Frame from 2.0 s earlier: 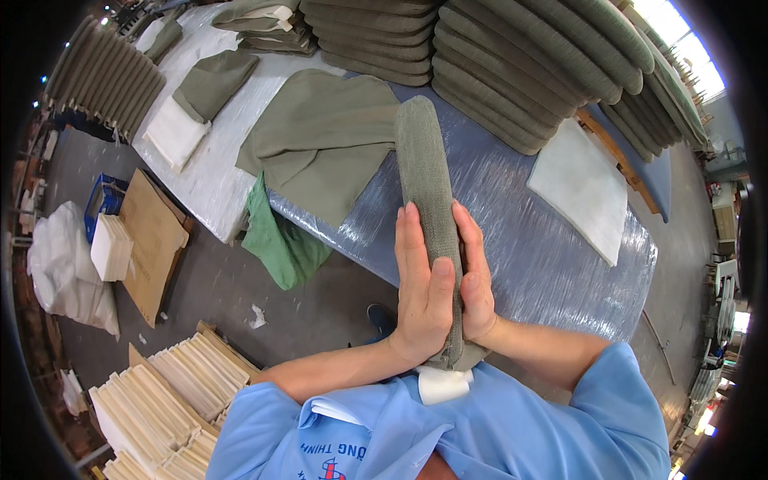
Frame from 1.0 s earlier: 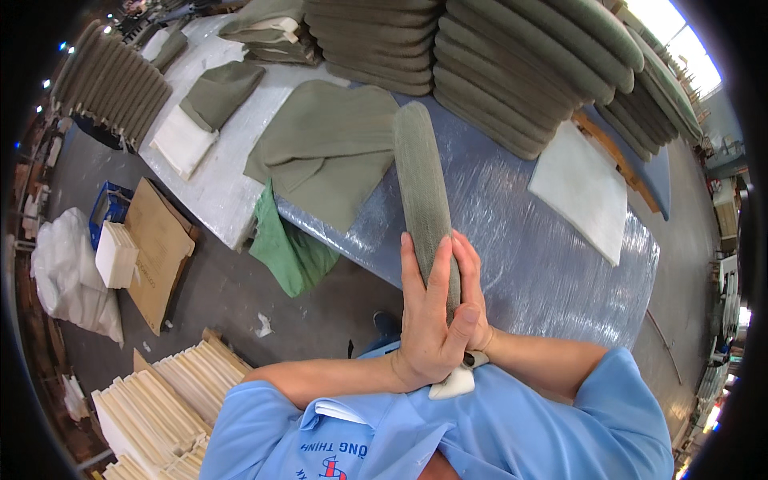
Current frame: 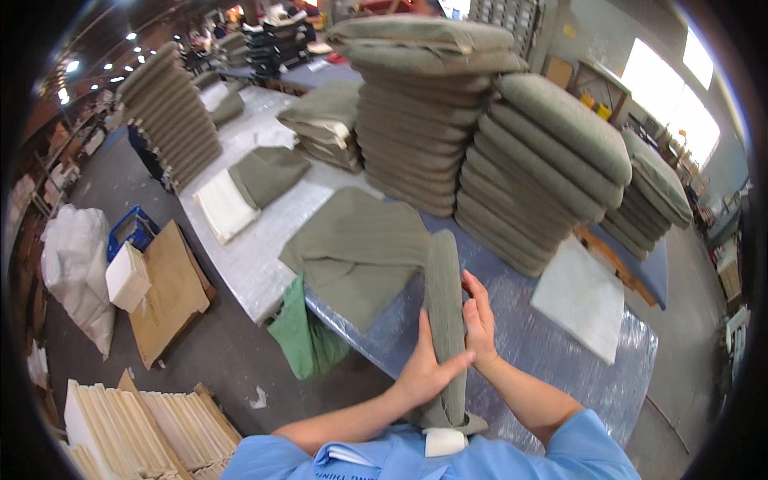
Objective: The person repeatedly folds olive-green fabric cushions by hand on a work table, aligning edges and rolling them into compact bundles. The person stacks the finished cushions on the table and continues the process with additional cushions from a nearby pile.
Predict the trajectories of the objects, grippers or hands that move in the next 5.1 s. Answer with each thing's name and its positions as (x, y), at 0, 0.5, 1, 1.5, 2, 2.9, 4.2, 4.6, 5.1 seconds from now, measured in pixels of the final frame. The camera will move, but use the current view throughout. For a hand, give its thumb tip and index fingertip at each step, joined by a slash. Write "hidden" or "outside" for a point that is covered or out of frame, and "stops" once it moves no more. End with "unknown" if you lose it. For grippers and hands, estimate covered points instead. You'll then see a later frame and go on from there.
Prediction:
olive-green fabric-covered foam cushion: (446, 330) (472, 339) (463, 341) (477, 346) (481, 339) (477, 307) (473, 302) (481, 300) (484, 309)
left hand: (465, 358)/(424, 313) (482, 357)/(497, 310) (466, 356)/(482, 300) (485, 379)/(467, 348) (472, 360)/(455, 347) (483, 326)/(457, 302) (505, 299)/(481, 280) (494, 302)/(471, 273) (498, 319)/(478, 297)
right hand: (467, 300)/(465, 272) (543, 296)/(545, 280) (500, 343)/(483, 291) (510, 362)/(473, 337) (492, 348)/(493, 329) (502, 307)/(499, 280) (510, 296)/(490, 265) (505, 299)/(491, 265) (510, 314)/(496, 283)

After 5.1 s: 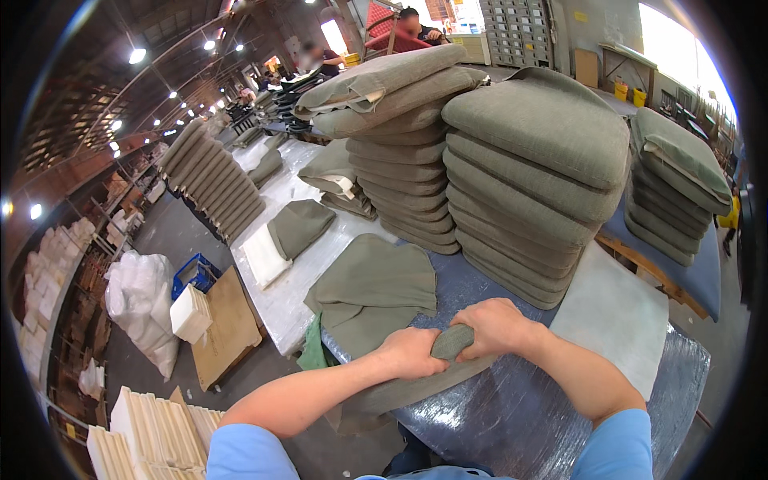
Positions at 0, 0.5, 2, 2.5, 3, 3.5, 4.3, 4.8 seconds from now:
olive-green fabric-covered foam cushion: (438, 355) (437, 368) (436, 371) (443, 356) (444, 362) (444, 366) (445, 368) (440, 376)
left hand: (447, 366)/(438, 342) (453, 385)/(454, 358) (446, 275)/(476, 277) (484, 273)/(494, 254) (451, 291)/(476, 283) (464, 298)/(474, 276) (449, 340)/(454, 304) (422, 369)/(436, 339)
right hand: (465, 362)/(458, 328) (468, 375)/(466, 351) (521, 292)/(509, 270) (503, 294)/(500, 267) (498, 310)/(505, 291) (494, 315)/(501, 288) (477, 345)/(490, 314) (461, 376)/(479, 345)

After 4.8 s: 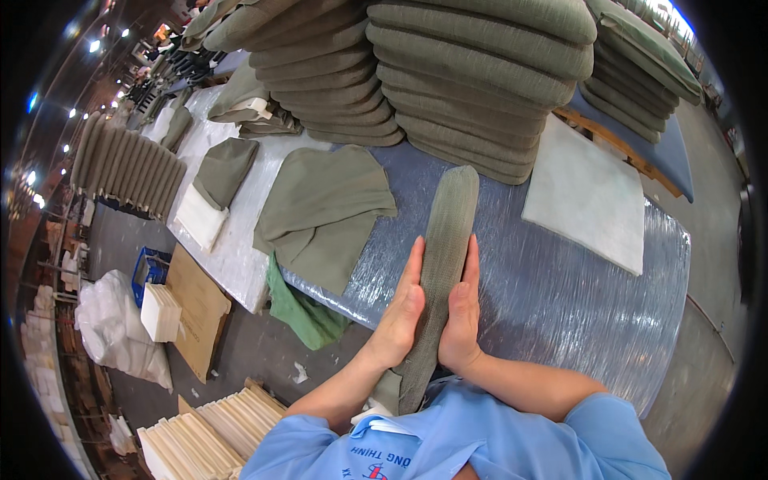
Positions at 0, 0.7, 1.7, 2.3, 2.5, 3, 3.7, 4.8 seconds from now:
olive-green fabric-covered foam cushion: (438, 288) (384, 295) (368, 312) (368, 313) (372, 310) (363, 319) (351, 310) (346, 311)
left hand: (415, 288)/(416, 243) (343, 282)/(344, 248) (401, 378)/(353, 329) (360, 380)/(359, 327) (356, 344)/(356, 305) (369, 364)/(342, 322) (327, 309)/(309, 272) (296, 297)/(300, 266)
right hand: (466, 282)/(470, 238) (398, 249)/(384, 221) (403, 318)/(386, 282) (408, 312)/(386, 279) (411, 337)/(396, 291) (407, 357)/(392, 302) (367, 308)/(357, 263) (356, 275)/(347, 249)

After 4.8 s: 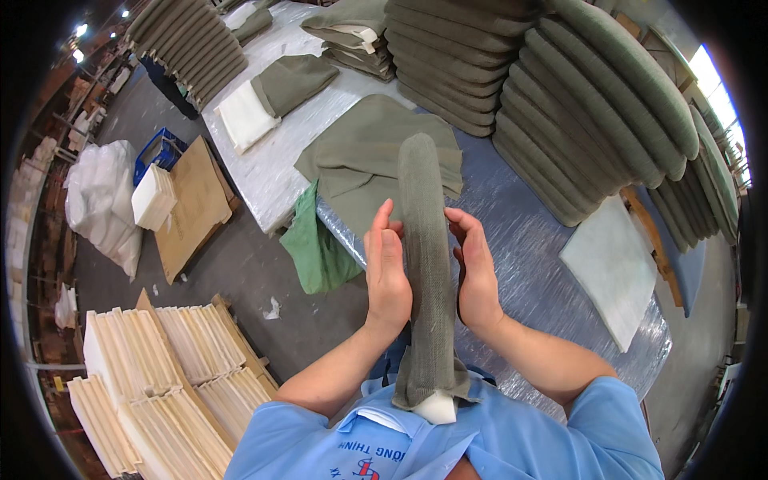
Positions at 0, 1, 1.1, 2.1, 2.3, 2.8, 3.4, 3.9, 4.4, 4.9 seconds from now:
olive-green fabric-covered foam cushion: (430, 270) (424, 272) (425, 271) (428, 256) (430, 250) (434, 247) (432, 234) (448, 255) (422, 254) (403, 266)
left hand: (389, 235)/(389, 205) (415, 194)/(396, 165) (421, 194)/(399, 165) (389, 115)/(403, 114) (417, 114)/(422, 111) (401, 101)/(411, 108) (420, 126)/(404, 114) (448, 194)/(416, 159) (413, 221)/(399, 176) (394, 232)/(381, 189)
right hand: (471, 240)/(449, 210) (442, 212)/(430, 174) (442, 213)/(430, 173) (447, 128)/(431, 123) (447, 126)/(428, 115) (442, 105)/(405, 133) (446, 140)/(431, 130) (465, 166)/(450, 151) (429, 192)/(423, 168) (439, 201)/(414, 174)

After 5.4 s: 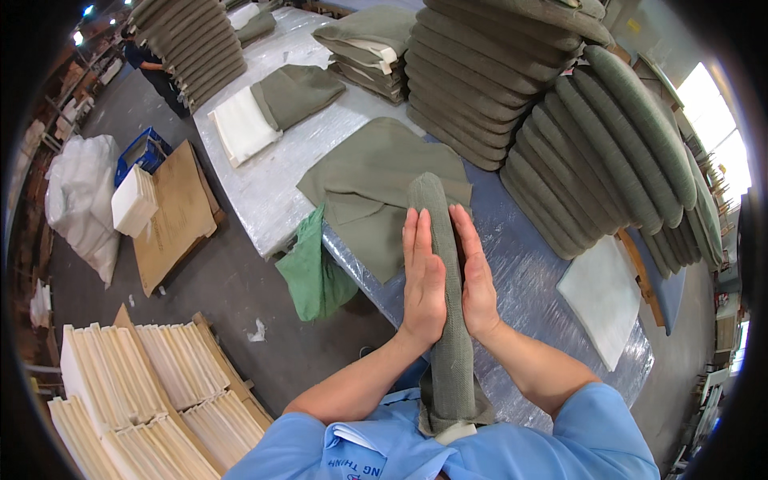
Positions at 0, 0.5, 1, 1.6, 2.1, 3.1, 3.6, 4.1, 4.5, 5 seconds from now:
olive-green fabric-covered foam cushion: (451, 300) (456, 307) (447, 305) (472, 289) (457, 267) (453, 250) (458, 249) (459, 266) (476, 250) (450, 248)
left hand: (436, 256)/(425, 211) (456, 337)/(426, 280) (462, 344)/(421, 281) (454, 219)/(436, 183) (437, 140)/(452, 139) (441, 136)/(436, 130) (440, 138)/(439, 122) (442, 164)/(449, 154) (469, 203)/(477, 158) (443, 333)/(419, 247)
right hand: (478, 254)/(459, 210) (490, 283)/(466, 241) (477, 302)/(461, 256) (504, 214)/(479, 198) (510, 120)/(481, 112) (487, 127)/(465, 115) (494, 136)/(470, 122) (501, 172)/(476, 156) (545, 208)/(520, 162) (494, 215)/(489, 185)

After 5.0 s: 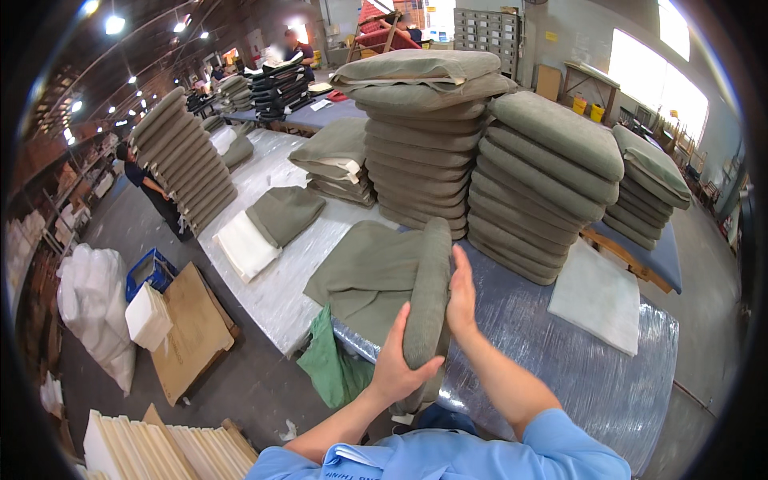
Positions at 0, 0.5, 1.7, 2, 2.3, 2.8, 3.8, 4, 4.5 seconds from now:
olive-green fabric-covered foam cushion: (428, 300) (409, 321) (424, 342) (434, 359) (438, 367) (476, 396) (486, 411) (495, 412) (518, 391)
left hand: (440, 362)/(404, 304) (380, 390)/(352, 358) (326, 293)/(352, 295) (363, 280)/(389, 293) (347, 315)/(377, 322) (386, 404)/(414, 397) (430, 424)/(424, 415) (445, 422)/(440, 413) (454, 427)/(453, 427)
right hand: (453, 266)/(448, 247) (449, 225)/(443, 239) (499, 390)/(508, 352) (487, 425)/(501, 385) (508, 418)/(506, 377) (558, 384)/(534, 361) (560, 414)/(518, 404) (571, 410)/(526, 406) (470, 399)/(458, 386)

